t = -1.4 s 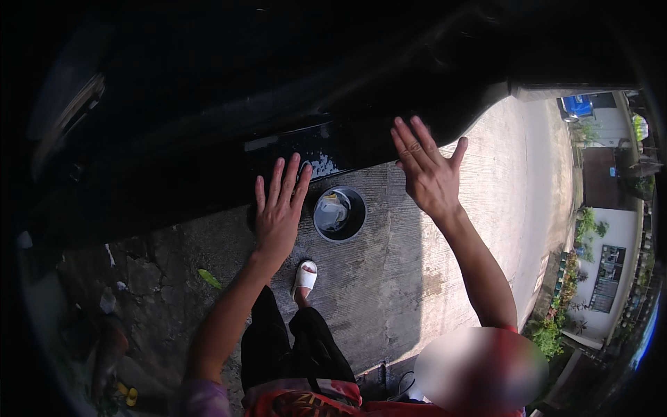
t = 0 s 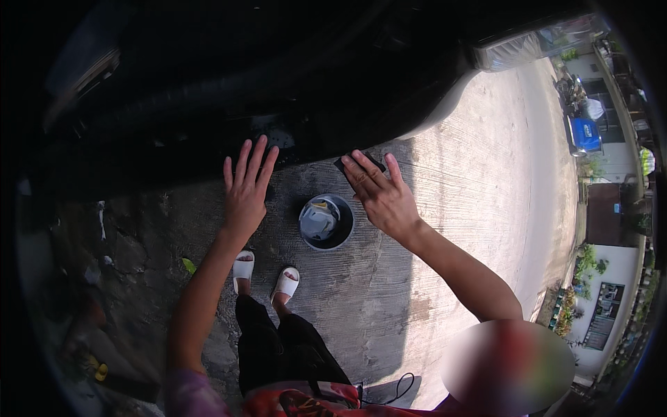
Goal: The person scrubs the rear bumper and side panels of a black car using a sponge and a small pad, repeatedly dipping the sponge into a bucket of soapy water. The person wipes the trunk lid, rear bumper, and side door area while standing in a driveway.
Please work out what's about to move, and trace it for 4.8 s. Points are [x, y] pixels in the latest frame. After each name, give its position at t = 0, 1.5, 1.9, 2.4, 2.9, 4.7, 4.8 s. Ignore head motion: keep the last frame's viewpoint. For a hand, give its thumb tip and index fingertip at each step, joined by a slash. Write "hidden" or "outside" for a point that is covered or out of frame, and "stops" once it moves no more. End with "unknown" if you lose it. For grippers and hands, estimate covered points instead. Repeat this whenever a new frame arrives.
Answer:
black plastic bucket: [326, 222] [326, 222] [326, 222] [326, 222] [326, 222] [130, 325] [123, 330]
dark wash sponge: [267, 192] [228, 200] [284, 187] [364, 172] [339, 225] hidden hidden
small dark pad: [360, 167] [316, 136] [325, 128] [344, 247] [335, 295] hidden hidden
left hand: [252, 185]/[277, 150] [258, 189]/[282, 154] [260, 197]/[280, 149] [354, 177]/[346, 118] [341, 219]/[339, 209] [145, 343]/[144, 350] [138, 345]/[138, 352]
right hand: [361, 195]/[347, 170] [307, 170]/[300, 142] [314, 166]/[313, 138] [349, 253]/[343, 243] [341, 295]/[338, 295] [170, 312]/[170, 302] [164, 315]/[164, 305]

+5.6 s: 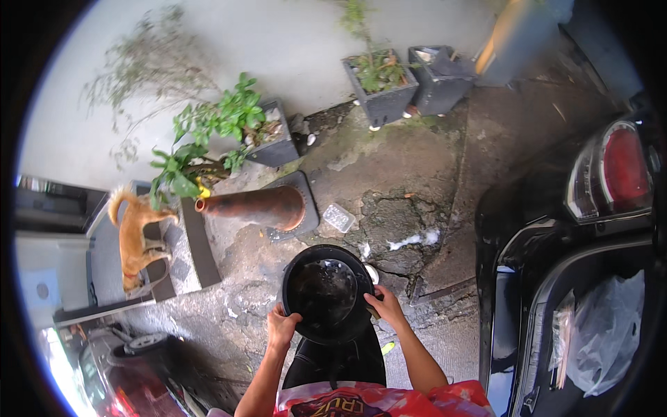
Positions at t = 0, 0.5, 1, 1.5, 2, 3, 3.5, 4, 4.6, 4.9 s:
black plastic bucket: [328, 294] [386, 175] [468, 109] [533, 90] [554, 88] [544, 88] [546, 106] [536, 110] [603, 68] [603, 68]
small dark pad: [375, 305] [437, 209] [506, 143] [558, 112] [562, 111] [555, 111] [552, 110] [564, 125] [612, 114] [613, 113]
left hand: [302, 315]/[298, 311] [332, 169]/[332, 166] [437, 74]/[430, 74] [513, 60]/[505, 54] [542, 59]/[544, 56] [539, 69]/[540, 67] [537, 95]/[537, 91] [523, 95]/[525, 93] [619, 117]/[624, 114] unknown
right hand: [368, 293]/[374, 286] [430, 190]/[434, 197] [506, 129]/[508, 141] [557, 107]/[558, 111] [564, 106]/[562, 110] [539, 54]/[533, 58] [552, 108]/[551, 113] [565, 127]/[567, 126] [613, 115]/[616, 113] [612, 110]/[618, 113]

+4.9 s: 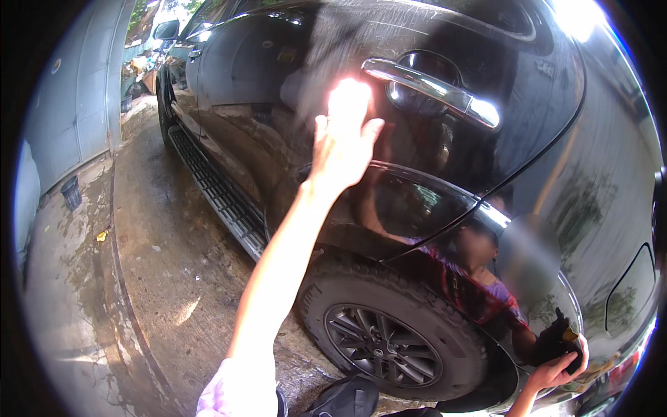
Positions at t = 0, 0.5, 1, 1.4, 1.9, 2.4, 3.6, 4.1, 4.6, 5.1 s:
small dark pad: [572, 352] [569, 350] [564, 350] [561, 349] [560, 348] [559, 348] [551, 349] stops
left hand: [373, 127]/[361, 88] [456, 76]/[445, 56] [420, 57]/[416, 32] [580, 136]/[579, 88] [581, 125]/[572, 72] [582, 208]/[598, 162] [604, 197]/[599, 138] [429, 52]/[406, 34] [526, 155]/[514, 110] [510, 128]/[498, 102]
right hand: [575, 355]/[584, 344] [569, 361]/[580, 345] [564, 360]/[577, 344] [559, 359]/[573, 343] [557, 359]/[568, 341] [556, 355]/[566, 344] [556, 353]/[563, 344] stops

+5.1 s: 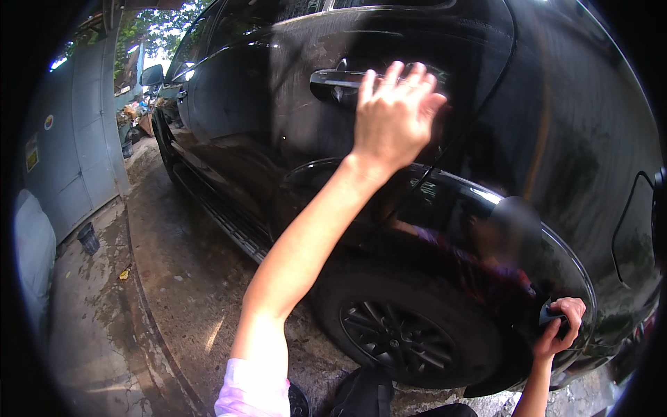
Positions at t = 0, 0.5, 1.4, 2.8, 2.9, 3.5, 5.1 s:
dark wash sponge: hidden hidden hidden [272, 413] [273, 414] [301, 342] [582, 336]
small dark pad: [550, 314] [549, 313] [406, 369] [300, 400] [302, 401] [332, 356] outside
left hand: [445, 102]/[434, 81] [320, 85]/[320, 82] [304, 413]/[286, 412] [256, 410]/[264, 405] [257, 411]/[265, 406] [288, 330]/[288, 323] [579, 354]/[584, 360]
right hand: [557, 319]/[565, 305] [556, 320]/[564, 305] [416, 368]/[413, 366] [296, 404]/[291, 390] [299, 406]/[293, 393] [330, 362]/[332, 350] outside

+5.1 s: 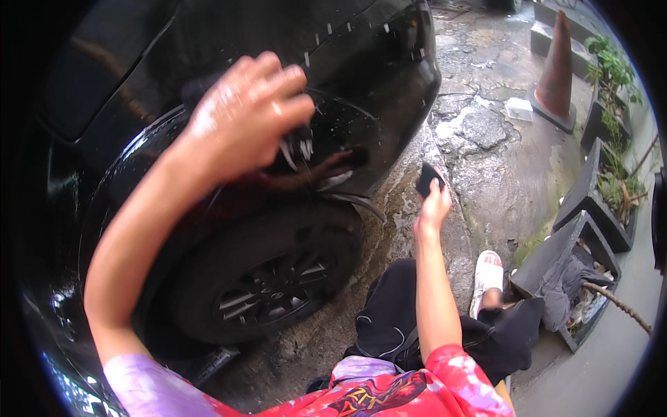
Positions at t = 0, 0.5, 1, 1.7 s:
dark wash sponge: [235, 107] hidden hidden [288, 1]
small dark pad: [429, 180] [316, 161] [306, 116] [344, 86]
left hand: [283, 102]/[303, 86] outside unknown
right hand: [433, 181]/[433, 170] [285, 202]/[306, 158] [268, 170]/[309, 109] [316, 96]/[361, 65]

